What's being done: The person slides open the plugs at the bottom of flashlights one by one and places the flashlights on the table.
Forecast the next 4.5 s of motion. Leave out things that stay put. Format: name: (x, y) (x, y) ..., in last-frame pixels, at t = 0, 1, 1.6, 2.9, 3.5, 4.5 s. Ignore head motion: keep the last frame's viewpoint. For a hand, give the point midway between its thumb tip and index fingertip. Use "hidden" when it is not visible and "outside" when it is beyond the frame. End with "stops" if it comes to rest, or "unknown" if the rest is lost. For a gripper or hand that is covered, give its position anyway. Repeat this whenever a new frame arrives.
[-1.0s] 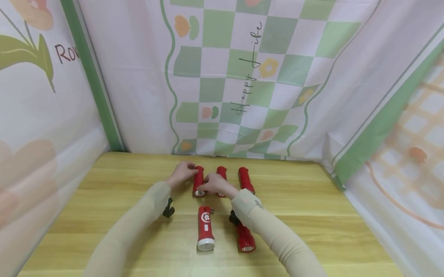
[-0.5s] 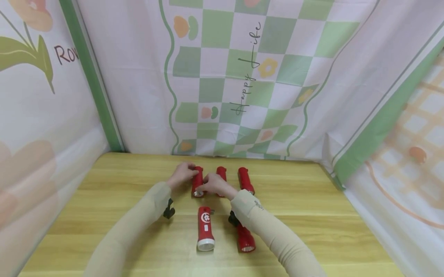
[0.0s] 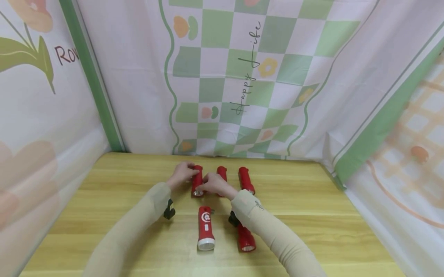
red flashlight: (197, 180) (200, 169) (202, 167) (208, 169) (212, 171) (216, 174)
left hand: (206, 169) (206, 159) (206, 156) (210, 157) (212, 160) (214, 164)
right hand: (208, 190) (210, 176) (211, 173) (218, 172) (222, 174) (224, 178)

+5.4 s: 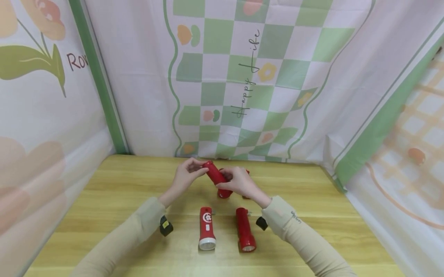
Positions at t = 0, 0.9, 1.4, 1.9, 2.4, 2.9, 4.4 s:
red flashlight: (217, 178) (217, 177) (216, 177) (216, 178) (216, 179) (216, 180) (208, 176)
right hand: (226, 180) (224, 181) (224, 182) (225, 185) (225, 186) (225, 186) (216, 179)

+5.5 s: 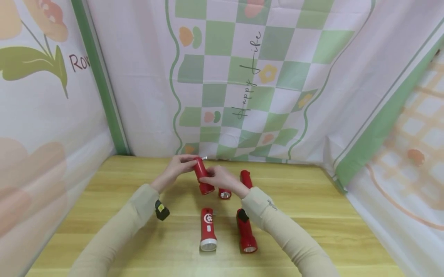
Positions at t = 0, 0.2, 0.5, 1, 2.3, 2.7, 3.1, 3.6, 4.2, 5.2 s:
red flashlight: (203, 175) (200, 176) (199, 177) (198, 178) (192, 178) (191, 179) (192, 179) (193, 180) (192, 180) (198, 173)
left hand: (207, 160) (206, 160) (204, 161) (204, 162) (201, 166) (201, 166) (201, 167) (200, 168) (200, 169) (197, 163)
right hand: (211, 178) (209, 178) (208, 177) (206, 179) (202, 182) (203, 184) (203, 184) (203, 184) (203, 185) (212, 178)

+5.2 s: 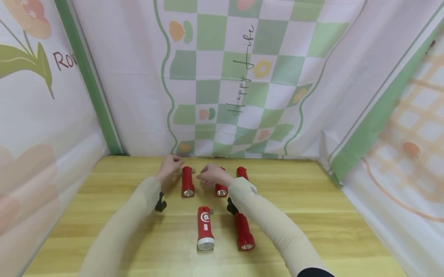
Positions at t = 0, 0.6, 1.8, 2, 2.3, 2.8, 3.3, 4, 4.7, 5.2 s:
left hand: (192, 161) (199, 158) (222, 164) (224, 166) (225, 168) (228, 169) (229, 171) (229, 172) (225, 170) (222, 167)
right hand: (209, 176) (220, 171) (232, 176) (232, 178) (232, 180) (233, 181) (233, 182) (231, 182) stops

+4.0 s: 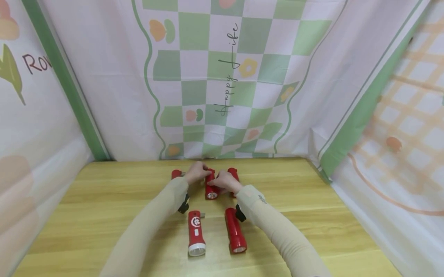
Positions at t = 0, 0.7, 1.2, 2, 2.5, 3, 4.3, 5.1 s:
left hand: (219, 173) (216, 171) (212, 169) (210, 165) (212, 166) (213, 165) (211, 174) (208, 179)

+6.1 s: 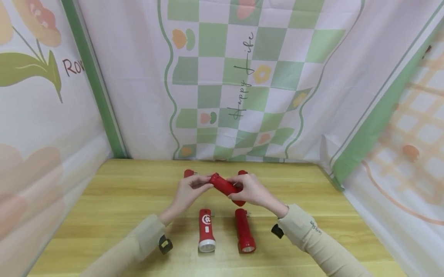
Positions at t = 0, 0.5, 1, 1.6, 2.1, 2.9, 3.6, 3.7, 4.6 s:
left hand: (221, 182) (221, 180) (221, 180) (222, 180) (223, 181) (222, 177) (223, 174) (223, 174) (226, 167)

